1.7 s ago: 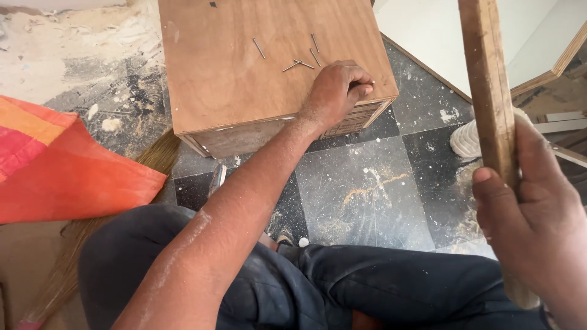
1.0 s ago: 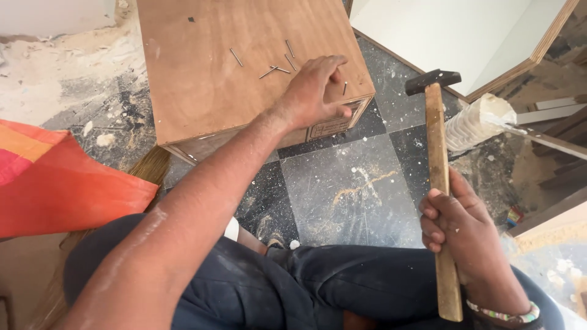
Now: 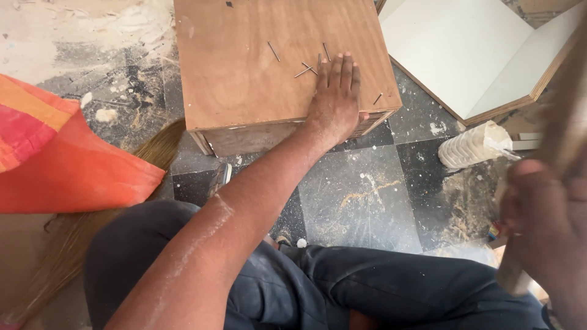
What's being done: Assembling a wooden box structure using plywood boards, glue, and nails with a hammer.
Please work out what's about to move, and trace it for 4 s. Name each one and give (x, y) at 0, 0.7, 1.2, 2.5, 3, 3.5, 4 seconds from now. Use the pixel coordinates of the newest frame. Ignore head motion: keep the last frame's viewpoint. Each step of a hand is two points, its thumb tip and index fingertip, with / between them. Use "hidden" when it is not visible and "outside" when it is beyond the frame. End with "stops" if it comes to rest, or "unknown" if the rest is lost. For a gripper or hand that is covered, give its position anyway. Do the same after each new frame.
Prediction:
wooden-handled hammer: (561, 128) (420, 161) (430, 162) outside (582, 106) outside (571, 109)
right hand: (525, 171)/(513, 193) (433, 201)/(446, 183) (429, 198)/(440, 190) (565, 168)/(558, 199) (510, 172)/(508, 147) (501, 157)/(513, 145) (468, 169)/(475, 163)

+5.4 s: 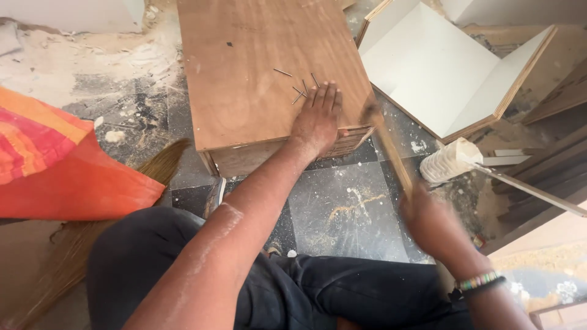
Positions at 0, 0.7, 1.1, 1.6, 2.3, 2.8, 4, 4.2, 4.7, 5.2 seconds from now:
wooden-handled hammer: (400, 171) (433, 165) (413, 204) (375, 182) (305, 196) (337, 212) (284, 175) (328, 201) (383, 227) (387, 227)
left hand: (352, 132)/(339, 88) (354, 130)/(341, 87) (227, 163)/(212, 96) (218, 164)/(196, 99) (213, 162)/(198, 99) (218, 157)/(199, 100) (168, 125)/(164, 125) (184, 109)/(184, 114) (229, 128)/(221, 119) (293, 90)/(293, 80)
right hand: (405, 201)/(417, 200) (422, 183)/(411, 182) (407, 198)/(394, 198) (371, 215)/(370, 209) (309, 212)/(308, 184) (338, 226)/(337, 202) (294, 190)/(297, 167) (339, 220)/(340, 194) (388, 239)/(387, 221) (386, 242)/(385, 220)

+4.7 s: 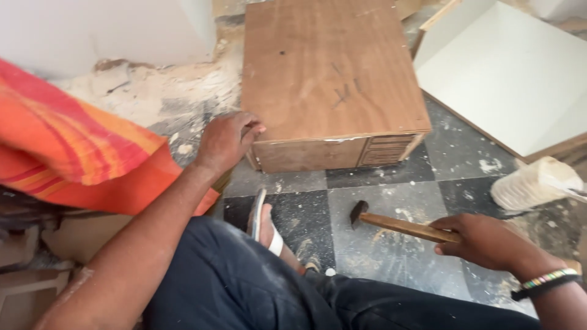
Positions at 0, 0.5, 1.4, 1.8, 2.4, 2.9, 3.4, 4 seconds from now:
wooden-handled hammer: (431, 234) (437, 234) (406, 217) (349, 174) (310, 167) (307, 170) (306, 163) (293, 114)
steel nail: (338, 101) (338, 101) (263, 123) stops
left hand: (269, 131)/(263, 124) (331, 95)/(331, 86) (267, 128)/(267, 124) (267, 128)/(266, 126) (266, 128)/(266, 127) (265, 129)/(265, 128) stops
right hand: (436, 247)/(437, 228) (434, 250)/(435, 226) (426, 241)/(434, 238) (371, 211)/(368, 202) (326, 194)/(327, 185) (328, 191)/(335, 191) (328, 188)/(328, 185) (332, 166)/(349, 167)

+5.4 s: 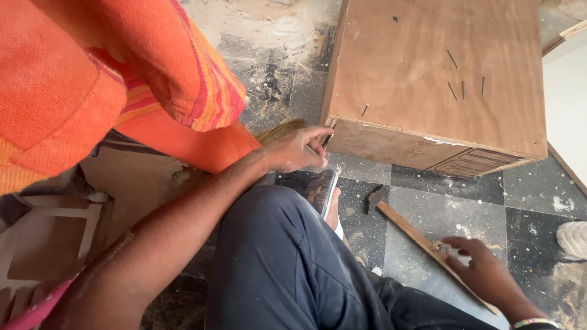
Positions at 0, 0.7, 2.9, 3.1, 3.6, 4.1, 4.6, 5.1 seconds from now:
steel nail: hidden hidden hidden hidden hidden hidden (396, 211) (330, 147)
left hand: (324, 164)/(330, 129) (326, 167)/(330, 130) (326, 116)/(315, 118) (339, 118)/(326, 120) (350, 113)/(340, 118) (448, 206)/(438, 185) (400, 214)/(396, 203) (326, 151)/(325, 153)
right hand: (440, 258)/(442, 243) (382, 115)/(408, 83) outside outside unknown

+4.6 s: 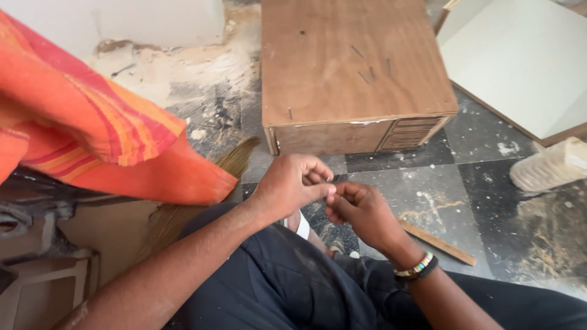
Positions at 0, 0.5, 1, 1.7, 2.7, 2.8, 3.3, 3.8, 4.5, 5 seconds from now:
steel nail: (332, 188) (278, 153) (284, 142) (285, 142) (290, 142) (289, 142) (286, 141) (289, 150) stops
left hand: (331, 188)/(327, 180) (270, 156)/(272, 158) (273, 143)/(273, 146) (276, 144)/(271, 146) (277, 145)/(270, 147) (277, 145)/(270, 145) (280, 143)/(279, 145) (278, 151)/(279, 150) (265, 169)/(270, 167) (269, 172)/(267, 173)
right hand: (331, 198)/(327, 200) (314, 123)/(314, 121) (322, 75)/(324, 77) (322, 78)/(323, 79) (323, 84)/(328, 84) (324, 85)/(328, 85) (324, 83)/(327, 84) (324, 81)/(327, 83) (311, 135)/(310, 100) (345, 136)/(355, 138)

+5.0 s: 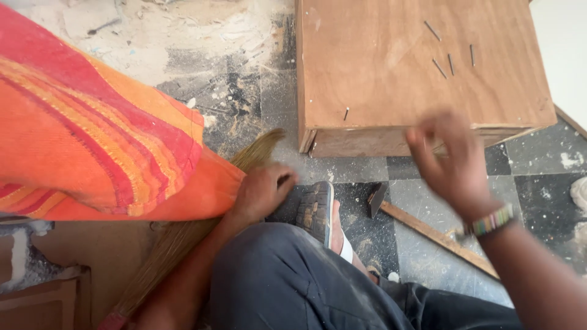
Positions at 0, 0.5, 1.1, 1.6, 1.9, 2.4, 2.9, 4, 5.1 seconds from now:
wooden-handled hammer: (434, 235) (466, 224) (422, 164) (415, 161) outside (573, 78) (564, 90) (441, 151) (435, 160)
left hand: (298, 174)/(293, 173) (330, 138)/(319, 91) (327, 135)/(312, 84) (324, 134)/(310, 85) (325, 134)/(310, 85) (326, 134)/(310, 86) (324, 135)/(308, 87) (323, 136)/(309, 89) (317, 142)/(300, 89)
right hand: (404, 140)/(412, 142) (452, 230)/(461, 223) (426, 181)/(451, 190) (430, 176)/(446, 164) (464, 137)/(471, 133) (489, 161)/(499, 156) (473, 142)/(474, 146) (451, 159)/(468, 168) (438, 157)/(452, 152)

